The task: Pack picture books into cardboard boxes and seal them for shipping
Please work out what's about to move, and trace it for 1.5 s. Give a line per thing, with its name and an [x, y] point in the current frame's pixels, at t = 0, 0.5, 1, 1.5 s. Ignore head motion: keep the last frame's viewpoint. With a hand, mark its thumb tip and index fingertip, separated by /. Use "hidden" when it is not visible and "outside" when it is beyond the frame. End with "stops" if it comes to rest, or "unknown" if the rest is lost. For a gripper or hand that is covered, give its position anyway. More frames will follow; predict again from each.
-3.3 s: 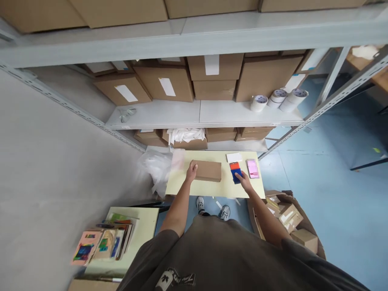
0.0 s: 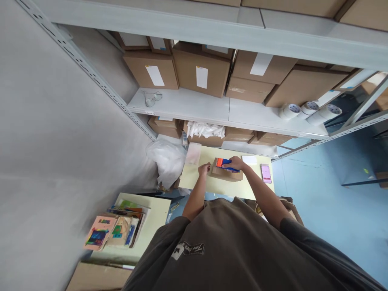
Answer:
orange and blue tape dispenser: [225, 164] [224, 164] [226, 165] [240, 169]
left hand: [211, 161]/[210, 165] [212, 167]/[209, 158] [216, 176]/[219, 158] [217, 176]/[218, 157]
right hand: [221, 167]/[230, 167] [220, 166]/[229, 167] [221, 168]/[229, 168] [236, 172]/[244, 171]

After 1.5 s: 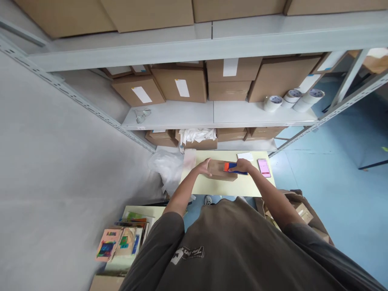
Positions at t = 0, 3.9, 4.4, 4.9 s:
orange and blue tape dispenser: [233, 167] [261, 178] stops
left hand: [211, 177]/[212, 159] [213, 168]/[210, 162] [210, 163]/[211, 164] [209, 162]/[205, 160]
right hand: [228, 172]/[237, 169] [239, 169]/[241, 161] [243, 163]/[240, 164] [244, 166]/[244, 162]

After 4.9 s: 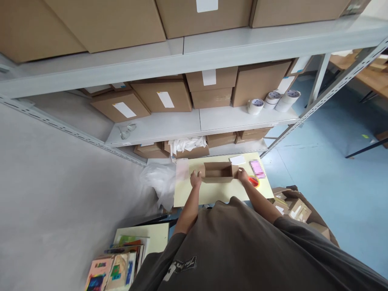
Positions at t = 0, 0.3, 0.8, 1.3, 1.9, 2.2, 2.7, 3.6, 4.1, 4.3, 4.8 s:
pale pink wrapped packet: [182, 169] [182, 169] [182, 169] [182, 169] [182, 169] [182, 169] [182, 169] [182, 169] [181, 168] [174, 171] [175, 163]
left hand: [201, 170]/[197, 169] [217, 174]/[215, 167] [213, 180]/[217, 178] [221, 187]/[219, 178] [220, 186]/[212, 175] [221, 185]/[212, 173] [220, 180]/[215, 179] [191, 173]/[189, 169] [178, 176]/[178, 174] [176, 178]/[176, 177] [179, 171]/[178, 169]
right hand: [237, 170]/[237, 166] [225, 166]/[224, 161] [223, 159]/[223, 162] unknown

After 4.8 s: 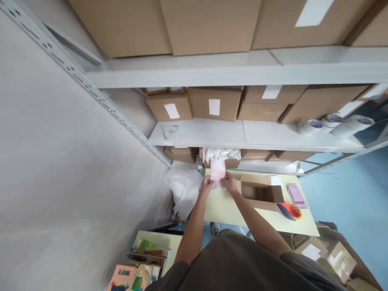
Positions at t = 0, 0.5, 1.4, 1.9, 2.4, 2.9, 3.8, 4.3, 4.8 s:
small brown cardboard box: [258, 192] [258, 192] [258, 192] [259, 190] [266, 192] [254, 189] [253, 194] stops
orange and blue tape dispenser: [290, 211] [290, 211] [290, 211] [290, 211] [290, 211] [290, 211] [290, 211] [290, 211] [287, 203]
pale pink wrapped packet: [218, 171] [279, 184] [277, 190] [287, 195] [287, 195] [287, 195] hidden hidden hidden
left hand: [216, 180]/[213, 178] [268, 187]/[264, 179] [248, 184]/[243, 173] [241, 189]/[235, 181] [262, 211]/[255, 187] [252, 199]/[247, 188] [251, 201]/[248, 190] [246, 198]/[243, 187] [246, 201]/[242, 190]
right hand: [222, 178]/[223, 170] [272, 186]/[267, 177] [265, 186]/[257, 176] [280, 188]/[281, 179] [277, 194]/[278, 184] unknown

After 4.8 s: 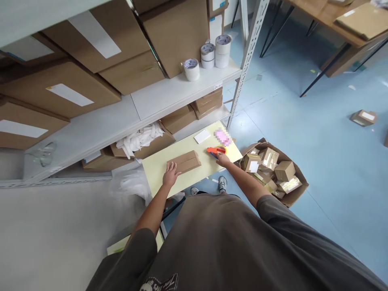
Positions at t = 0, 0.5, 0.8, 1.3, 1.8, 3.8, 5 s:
orange and blue tape dispenser: [216, 151] [216, 152] [203, 154] [176, 167] [178, 168] [181, 166] [176, 162]
right hand: [216, 161]/[214, 154] [216, 157]/[217, 154] [207, 158]/[208, 152] [182, 166]/[187, 161] [186, 166]/[190, 162] [190, 164]/[193, 162] [184, 158]/[192, 154]

